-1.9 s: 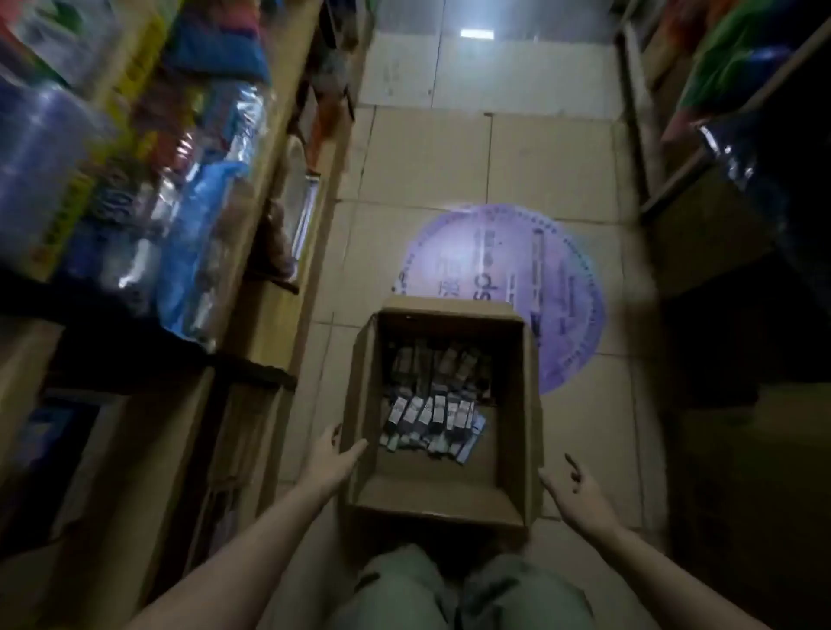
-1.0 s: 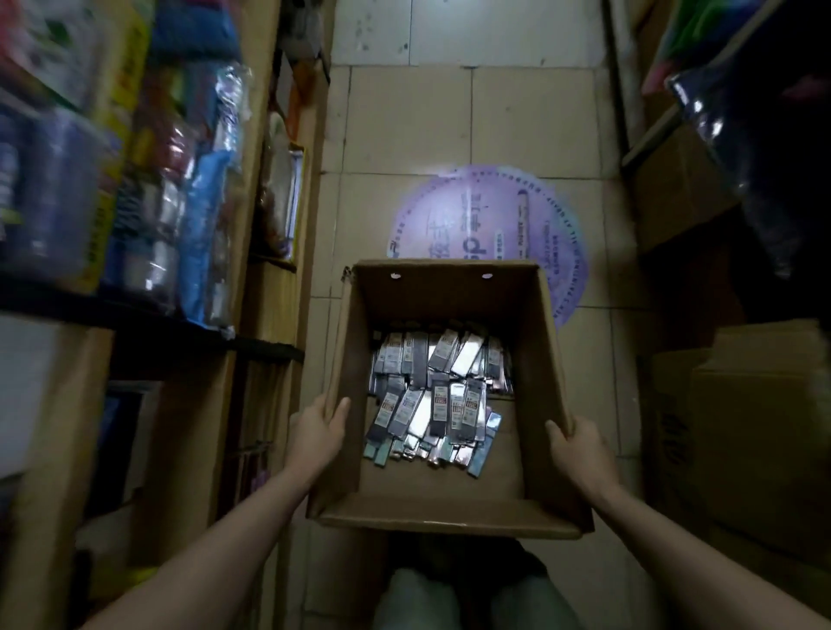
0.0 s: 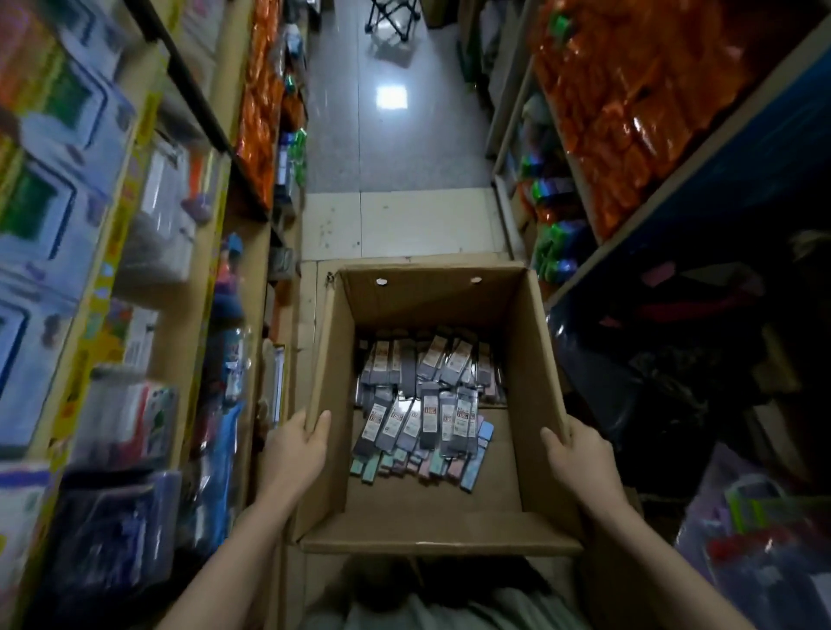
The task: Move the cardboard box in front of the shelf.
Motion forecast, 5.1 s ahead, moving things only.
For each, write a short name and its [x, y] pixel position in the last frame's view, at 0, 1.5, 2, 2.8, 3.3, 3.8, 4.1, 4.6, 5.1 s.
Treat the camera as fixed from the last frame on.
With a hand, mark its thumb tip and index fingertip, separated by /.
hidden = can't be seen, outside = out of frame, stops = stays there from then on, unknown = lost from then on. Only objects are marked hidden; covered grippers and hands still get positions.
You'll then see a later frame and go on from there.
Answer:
open cardboard box: [435, 408] outside outside outside outside outside outside outside outside
left hand: [326, 413]/[323, 432] outside outside outside outside outside outside outside outside
right hand: [541, 429]/[545, 424] outside outside outside outside outside outside outside outside

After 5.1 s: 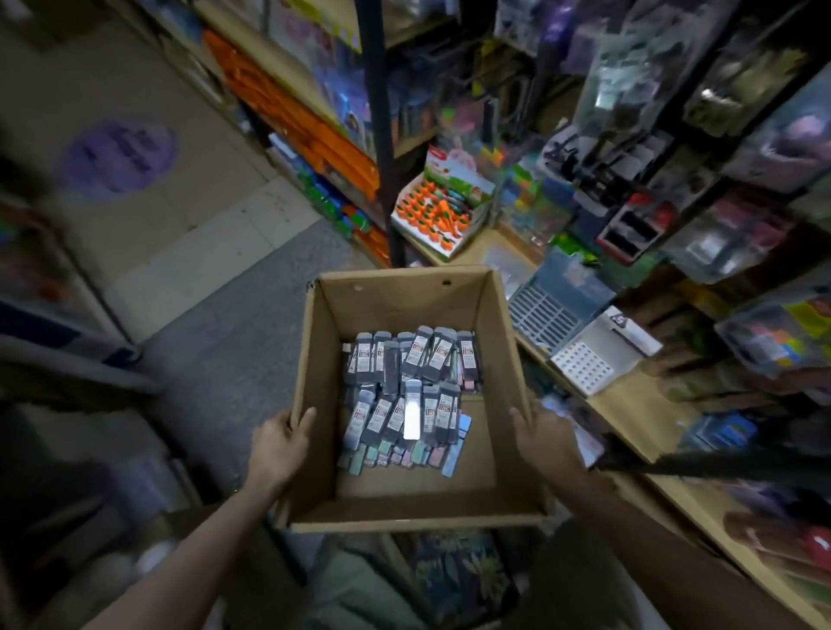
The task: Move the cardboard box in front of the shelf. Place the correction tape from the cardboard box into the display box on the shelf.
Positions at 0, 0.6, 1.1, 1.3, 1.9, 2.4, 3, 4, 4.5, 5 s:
open cardboard box: [410, 400] [393, 391] [416, 400] [430, 407] [440, 418] [440, 418] [440, 418] [438, 416] [425, 412] [431, 373]
slim blue case: [456, 446] [456, 446] [456, 446] [456, 446] [456, 446] [456, 446] [456, 446] [456, 446] [456, 446] [440, 410]
bunch of grey labelled cases: hidden hidden hidden hidden hidden hidden [426, 412] [427, 403] [415, 399] [420, 408]
left hand: [312, 409]/[311, 431] [335, 404]/[336, 409] [367, 413]/[367, 417] [381, 415]/[381, 419] [408, 419]/[406, 409] [439, 416]/[431, 410] [425, 414]/[424, 414] [428, 394]/[424, 390] [418, 391]/[413, 387] [423, 402]/[411, 395]
right hand: [515, 405]/[525, 421] [453, 388]/[455, 396] [462, 397]/[462, 402] [477, 411]/[477, 412] [478, 404]/[480, 392] [459, 413]/[468, 411] [454, 418]/[459, 414] [478, 369]/[486, 350] [436, 364]/[432, 355] [450, 406]/[449, 393]

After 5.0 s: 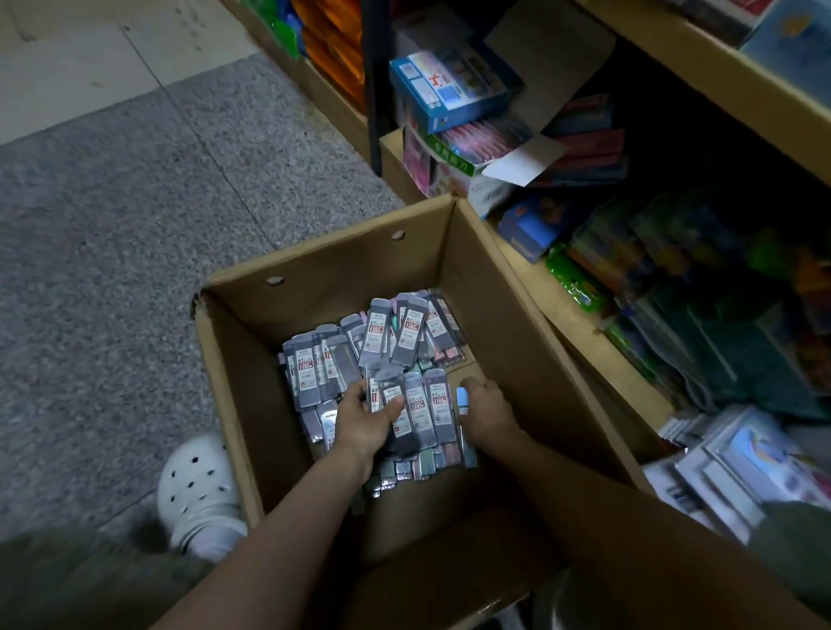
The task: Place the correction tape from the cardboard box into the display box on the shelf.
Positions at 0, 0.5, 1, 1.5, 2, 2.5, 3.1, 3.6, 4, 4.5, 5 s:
slim blue case: [465, 423] [472, 354] outside hidden outside outside hidden hidden hidden hidden hidden
bunch of grey labelled cases: [393, 410] [415, 377] [736, 214] [780, 5] outside outside outside outside outside outside outside
left hand: [403, 397]/[376, 376] [428, 358]/[416, 337] outside outside outside outside outside outside outside outside outside
right hand: [463, 413]/[463, 384] [471, 339]/[480, 309] outside unknown

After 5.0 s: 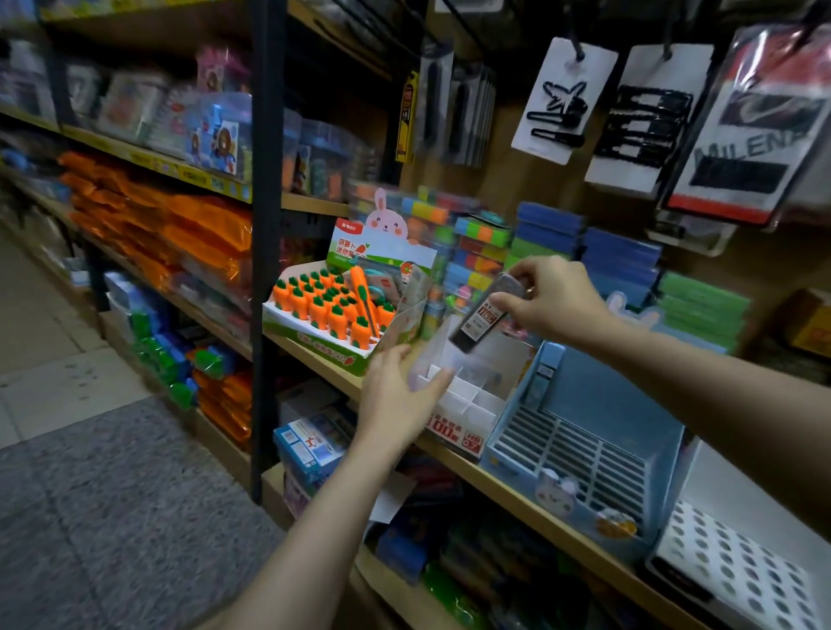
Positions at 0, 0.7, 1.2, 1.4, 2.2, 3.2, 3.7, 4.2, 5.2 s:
bunch of grey labelled cases: [486, 313] [453, 349] stops
slim pink case: hidden hidden hidden hidden hidden outside outside outside [645, 410]
grey labelled case: hidden hidden hidden hidden outside outside outside outside [493, 459]
left hand: [449, 368]/[413, 346] [451, 376]/[438, 359] [458, 378]/[431, 342] [436, 388]/[425, 356] outside outside outside outside/[330, 574] [495, 456]/[499, 438]
right hand: [490, 292]/[503, 285] [442, 346]/[462, 324] [459, 322]/[469, 309] [475, 316]/[471, 316] outside outside outside outside/[386, 594] [632, 381]/[658, 359]

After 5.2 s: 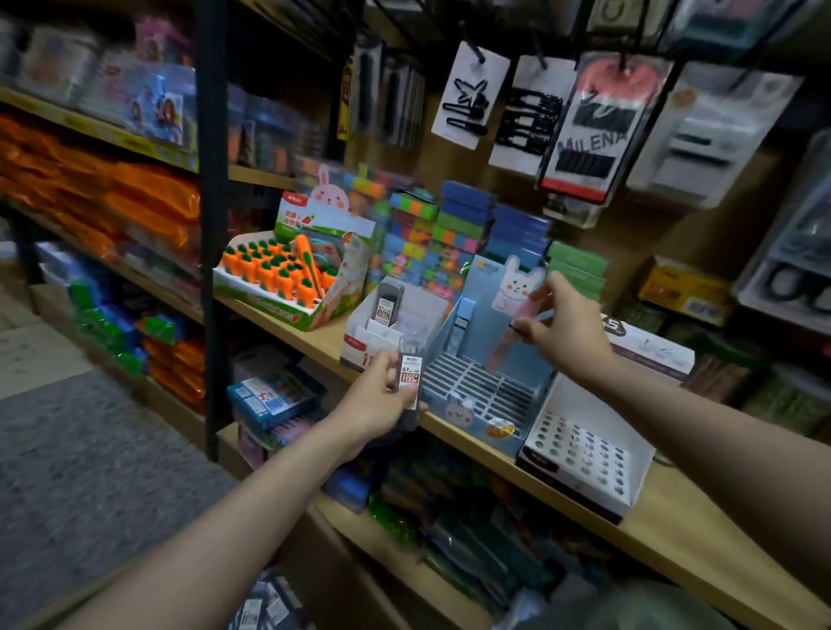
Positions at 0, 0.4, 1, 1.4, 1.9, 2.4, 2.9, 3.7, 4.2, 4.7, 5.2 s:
slim pink case: [512, 335] [498, 333] [492, 339] stops
grey labelled case: [409, 382] [402, 384] [401, 389] [395, 368] [412, 284] [387, 291] [382, 304] hidden hidden hidden hidden
left hand: [412, 383]/[415, 368] [407, 388]/[406, 374] [408, 389]/[408, 372] [401, 368]/[406, 351] [356, 316]/[338, 311] [377, 325]/[364, 316] [362, 323]/[351, 311] outside outside outside outside
right hand: [516, 322]/[532, 304] [509, 326]/[504, 310] [490, 330]/[499, 310] [464, 321]/[482, 297] [426, 265]/[433, 246] [394, 278]/[402, 262] [405, 273]/[407, 256] outside outside outside outside

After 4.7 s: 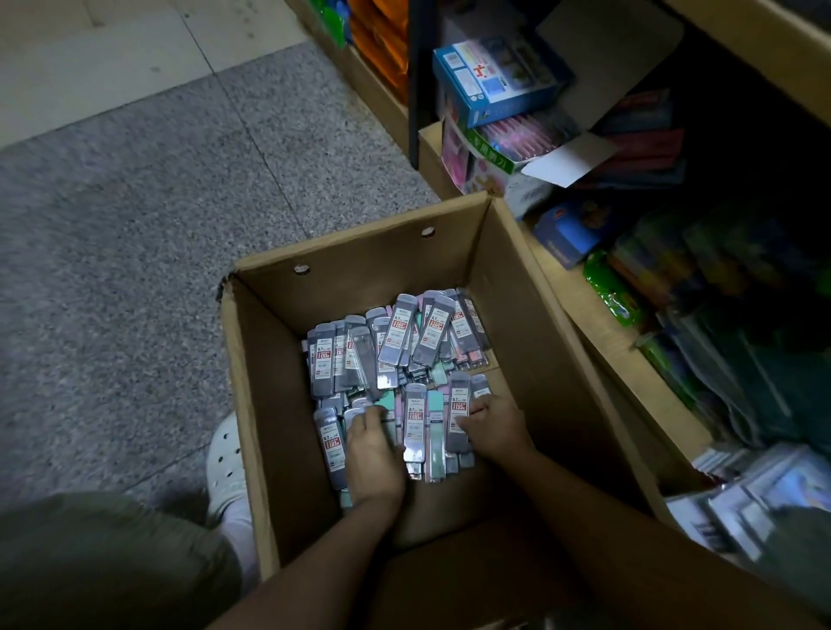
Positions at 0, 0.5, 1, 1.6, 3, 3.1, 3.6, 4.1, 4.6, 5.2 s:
grey labelled case: [458, 412] [474, 425] [439, 403] [404, 408] outside outside outside outside outside hidden
slim mint green case: [387, 416] [383, 417] [414, 387] [381, 395] outside outside outside outside outside outside
left hand: [398, 448]/[384, 412] [394, 427]/[391, 422] [434, 398]/[430, 403] [403, 411]/[390, 408] outside outside outside outside outside outside
right hand: [457, 422]/[467, 422] [475, 438]/[481, 429] [441, 421]/[443, 394] [436, 433]/[452, 393] unknown

